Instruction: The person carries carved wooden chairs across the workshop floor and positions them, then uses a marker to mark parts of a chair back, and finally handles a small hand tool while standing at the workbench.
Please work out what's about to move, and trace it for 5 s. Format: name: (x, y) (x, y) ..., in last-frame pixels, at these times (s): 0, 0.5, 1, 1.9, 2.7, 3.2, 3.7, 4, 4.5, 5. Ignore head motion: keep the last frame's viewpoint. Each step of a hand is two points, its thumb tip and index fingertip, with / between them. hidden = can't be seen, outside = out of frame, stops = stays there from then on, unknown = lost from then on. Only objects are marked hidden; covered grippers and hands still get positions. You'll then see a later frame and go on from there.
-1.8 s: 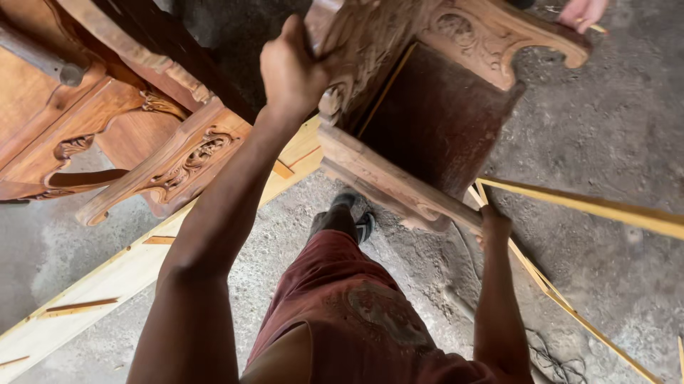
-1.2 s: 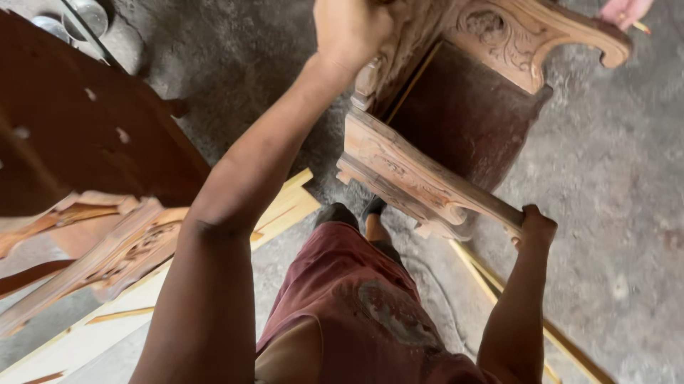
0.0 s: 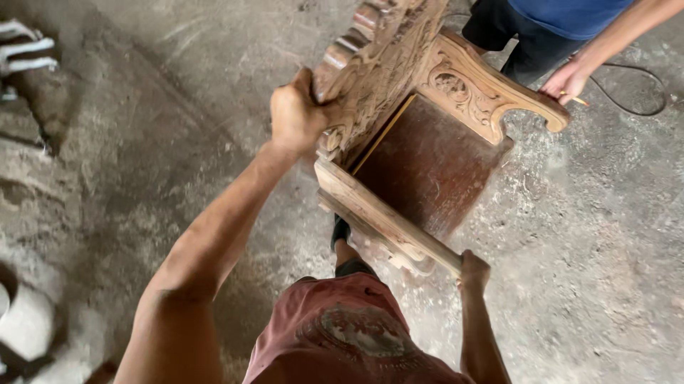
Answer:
unvarnished carved wooden armchair: (406, 147) (402, 42) (313, 16) (384, 139) stops
small varnished wooden side table: hidden outside outside outside outside outside outside outside outside (269, 21)
left hand: (342, 108)/(313, 100) outside (97, 74)/(103, 70) outside outside outside outside outside outside outside
right hand: (468, 252)/(460, 263) (431, 170)/(428, 179) (280, 58)/(284, 53) outside outside outside outside outside outside outside

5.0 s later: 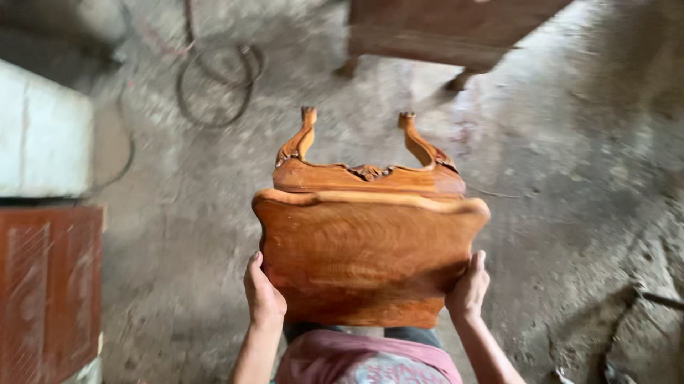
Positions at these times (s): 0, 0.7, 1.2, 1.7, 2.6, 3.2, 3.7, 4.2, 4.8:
small varnished wooden side table: (367, 240) outside outside outside outside outside outside outside outside
left hand: (254, 252)/(266, 243) outside outside unknown
right hand: (482, 250)/(462, 254) outside outside unknown

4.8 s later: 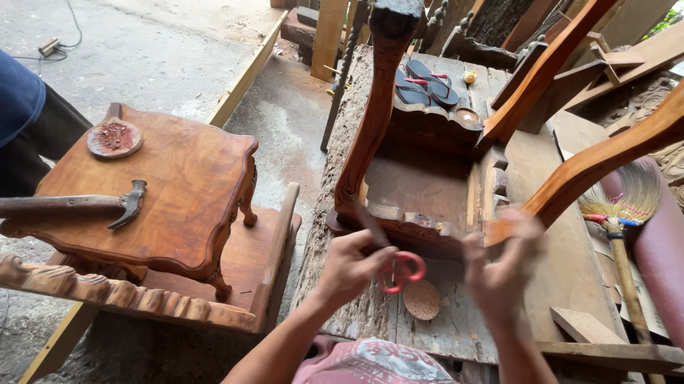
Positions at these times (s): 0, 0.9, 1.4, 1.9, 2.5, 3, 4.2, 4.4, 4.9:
red-handled scissors: (389, 254) (480, 232) (489, 256) (555, 278) (548, 293) (548, 293) (548, 293) (548, 293) hidden
round brown disc: (423, 300) (423, 300) (423, 300) (423, 300) (423, 300) (486, 309) (477, 292) (477, 292) hidden
left hand: (394, 251)/(394, 253) (372, 38)/(364, 28) outside (632, 151)/(671, 135) (395, 289)/(398, 267) (355, 291)/(357, 278) (340, 374)/(326, 350) outside outside
right hand: (472, 234)/(507, 215) (480, 240)/(478, 240) (487, 268)/(492, 267) (549, 292)/(563, 284) (421, 329)/(437, 302) (463, 317)/(491, 298) (421, 301)/(436, 293) (419, 299)/(433, 291) (428, 278)/(438, 269)

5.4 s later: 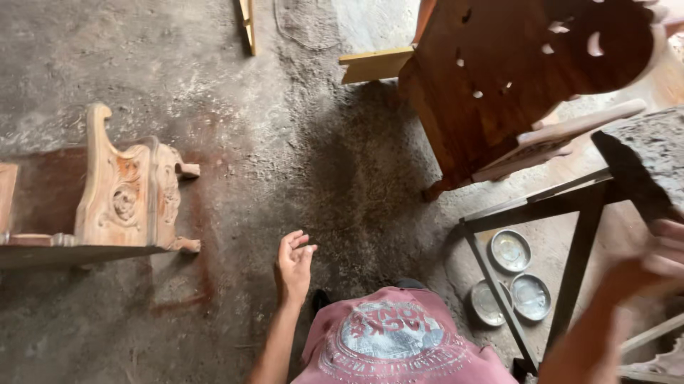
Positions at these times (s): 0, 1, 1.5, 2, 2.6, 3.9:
left hand: (310, 243)/(302, 232) (161, 380)/(159, 365) (228, 273)/(228, 263) (252, 143)/(245, 132) (330, 63)/(330, 60) (341, 37)/(338, 42)
right hand: (572, 220)/(635, 205) (350, 233)/(351, 214) (315, 200)/(311, 182) (307, 122)/(308, 111) (345, 90)/(354, 85) (338, 71)/(347, 68)

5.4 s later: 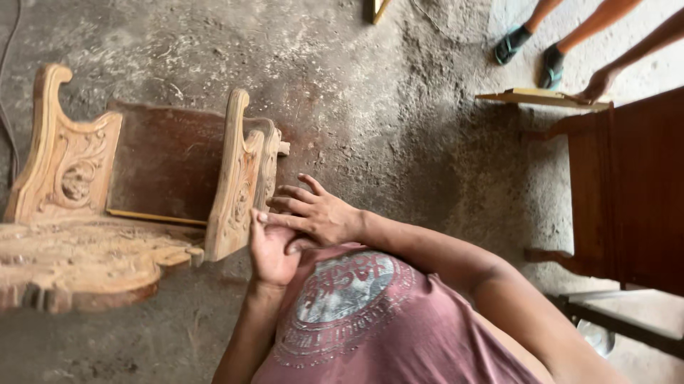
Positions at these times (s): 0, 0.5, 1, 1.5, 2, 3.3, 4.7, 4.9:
thin yellow wooden stick: (157, 218) (157, 218) hidden hidden hidden (141, 220) (99, 176) (128, 206)
left hand: (251, 213)/(292, 201) (284, 290)/(315, 264) (281, 356)/(284, 347) outside outside (82, 255)/(67, 252) (61, 268)/(47, 274) (62, 257)/(43, 262)
right hand: (292, 254)/(267, 215) (335, 321)/(309, 283) (316, 291)/(306, 278) (224, 325)/(215, 315) (191, 235)/(188, 231) (188, 226)/(195, 225) (201, 191)/(202, 189) (230, 217)/(229, 215)

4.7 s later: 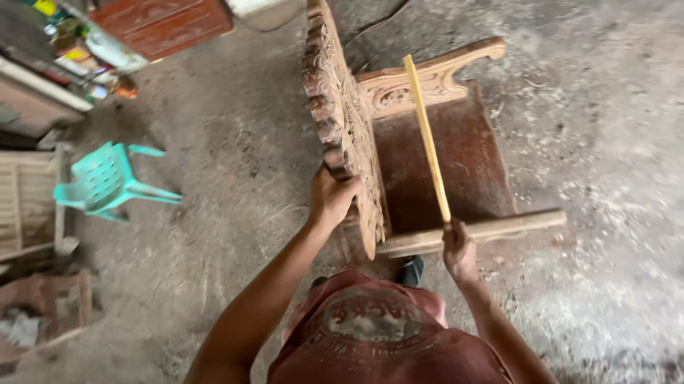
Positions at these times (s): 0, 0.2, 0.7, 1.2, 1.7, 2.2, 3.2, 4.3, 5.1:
thin yellow wooden stick: (427, 141) (411, 175) (412, 270) outside outside hidden hidden hidden hidden
left hand: (358, 180)/(350, 171) (366, 175)/(357, 160) (372, 318)/(377, 284) outside outside outside outside (211, 309)/(210, 302) (309, 138)/(307, 93)
right hand: (444, 226)/(444, 222) (431, 265)/(429, 257) outside outside outside outside outside (342, 223)/(374, 202) (398, 227)/(412, 225)

